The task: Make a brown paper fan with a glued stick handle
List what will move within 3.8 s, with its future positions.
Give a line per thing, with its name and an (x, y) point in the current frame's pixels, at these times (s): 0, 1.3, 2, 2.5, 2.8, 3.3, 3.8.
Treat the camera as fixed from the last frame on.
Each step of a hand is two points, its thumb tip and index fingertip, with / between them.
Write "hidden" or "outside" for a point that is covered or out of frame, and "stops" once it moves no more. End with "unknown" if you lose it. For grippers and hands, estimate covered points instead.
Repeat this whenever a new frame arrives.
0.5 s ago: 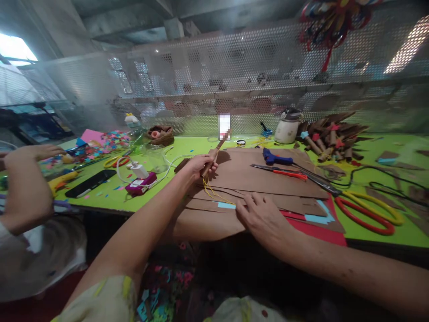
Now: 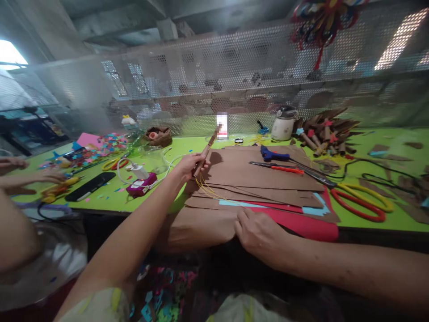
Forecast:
brown paper fan with stick handle: (206, 150) (217, 164) stops
long brown paper sheet: (201, 228) (203, 229) (209, 251) (212, 281) (213, 275) (411, 269) (373, 251)
left hand: (206, 159)/(207, 158) (228, 200)/(231, 183) (220, 191)/(232, 186) (215, 205)/(232, 194) (226, 190)/(227, 188) (266, 183)/(265, 190) (314, 180)/(318, 177)
right hand: (246, 227)/(243, 231) (251, 214)/(245, 215) (263, 251)/(258, 248) outside/(243, 320) (333, 306)/(296, 285) (381, 162)/(373, 147) (352, 159)/(333, 151)

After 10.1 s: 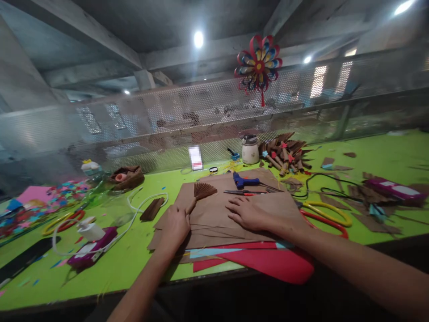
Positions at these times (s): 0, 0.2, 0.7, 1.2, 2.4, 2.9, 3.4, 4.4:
left hand: (188, 214)/(185, 215) (193, 212)/(193, 203) (222, 201)/(221, 205) (222, 205)/(220, 209) (235, 206)/(234, 215) (232, 203)/(235, 211) (238, 212)/(236, 208) (239, 206)/(246, 209)
right hand: (228, 215)/(225, 208) (226, 217)/(223, 209) (224, 219)/(220, 214) (243, 212)/(240, 211) (235, 212)/(240, 222) (240, 206)/(229, 197) (244, 220)/(226, 196) (239, 225)/(225, 190)

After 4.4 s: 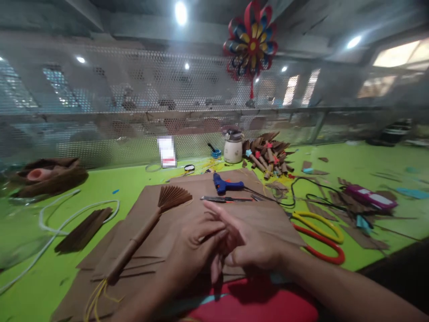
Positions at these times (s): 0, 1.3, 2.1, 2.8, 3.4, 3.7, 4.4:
left hand: (226, 232)/(234, 237) (226, 239)/(226, 218) (228, 252)/(223, 229) (225, 262)/(224, 233) (214, 239)/(211, 240) (215, 241)/(212, 239) (217, 241)/(217, 232)
right hand: (226, 273)/(204, 206) (249, 236)/(244, 220) (233, 206)/(238, 205) (231, 196)/(227, 196) (216, 227)/(212, 230) (218, 226)/(213, 228) (219, 231)/(213, 231)

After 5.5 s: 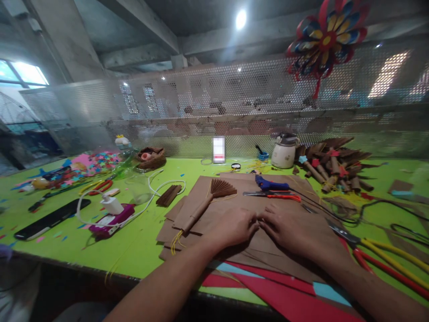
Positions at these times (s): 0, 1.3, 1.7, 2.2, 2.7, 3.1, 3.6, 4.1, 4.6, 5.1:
long brown paper sheet: (260, 228) (260, 228) (260, 228) (260, 228) (264, 223) (262, 220) (263, 209) (260, 202) (258, 205) (255, 209)
stack of brown paper sheets: (255, 258) (255, 258) (255, 258) (255, 258) (255, 258) (255, 258) (255, 258) (255, 258) (255, 258) (271, 221)
left hand: (261, 226)/(255, 226) (247, 206)/(252, 205) (258, 220)/(258, 216) (273, 259)/(274, 230) (276, 247)/(275, 235) (277, 253)/(268, 232) (261, 212)/(256, 222) (255, 204)/(253, 212) (255, 208)/(252, 213) unknown
right hand: (264, 223)/(265, 227) (273, 213)/(268, 214) (324, 268)/(306, 243) (335, 267)/(313, 244) (338, 264)/(321, 245) (349, 250)/(335, 241) (348, 255)/(334, 232) (341, 261)/(318, 250) (347, 261)/(319, 246) (321, 211)/(312, 212)

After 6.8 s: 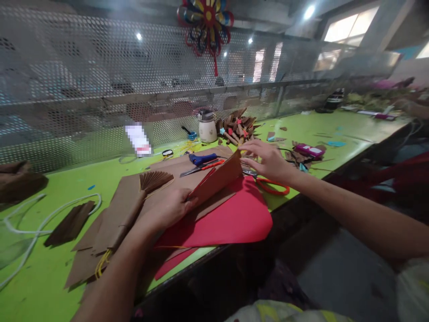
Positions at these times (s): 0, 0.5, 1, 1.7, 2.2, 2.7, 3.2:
stack of brown paper sheets: (211, 183) (210, 181) (211, 179) (215, 181) (211, 170) (215, 183) (201, 204)
large red paper sheet: (228, 220) (220, 222) (223, 222) (219, 203) (213, 185) (205, 225) (221, 179)
small red paper sheet: (201, 185) (203, 173) (204, 172) (207, 173) (206, 174) (205, 175) hidden
left hand: (200, 198)/(196, 204) (198, 191)/(196, 193) (197, 192)/(198, 193) (201, 195)/(201, 194) (201, 193)/(206, 188) (202, 191)/(204, 184) (207, 198)/(206, 196)
right hand: (244, 162)/(238, 157) (253, 234)/(242, 225) (254, 239)/(240, 221) (254, 191)/(244, 195) (237, 162)/(233, 166) (256, 207)/(231, 194) (240, 173)/(222, 152)

